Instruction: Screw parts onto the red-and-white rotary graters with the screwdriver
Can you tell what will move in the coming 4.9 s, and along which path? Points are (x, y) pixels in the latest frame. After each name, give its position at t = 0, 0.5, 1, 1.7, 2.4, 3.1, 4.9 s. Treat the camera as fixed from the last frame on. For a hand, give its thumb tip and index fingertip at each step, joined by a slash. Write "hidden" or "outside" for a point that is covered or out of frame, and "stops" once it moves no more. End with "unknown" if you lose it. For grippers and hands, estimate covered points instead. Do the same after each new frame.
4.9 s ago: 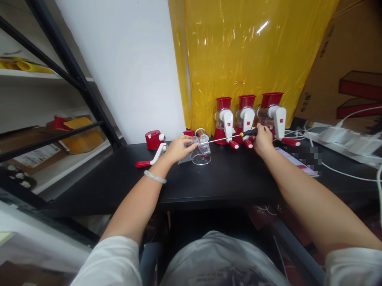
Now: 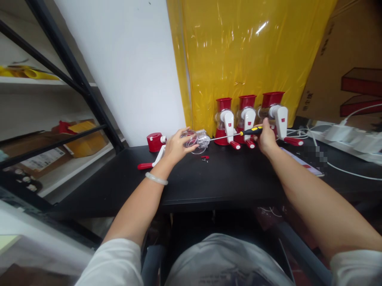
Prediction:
clear plastic grater housing: (196, 141) (196, 141) (197, 141) (197, 141) (196, 141) (194, 139) (199, 132)
left hand: (196, 145)/(195, 138) (196, 145)/(195, 137) (197, 145)/(195, 137) (196, 145)/(194, 137) (195, 145)/(194, 137) (196, 145)/(193, 139) (197, 137)/(198, 135)
right hand: (258, 116)/(259, 126) (257, 115)/(258, 127) (258, 119)/(257, 128) (258, 117)/(257, 128) (253, 121)/(255, 129) (254, 125)/(257, 128) (259, 124)/(257, 129)

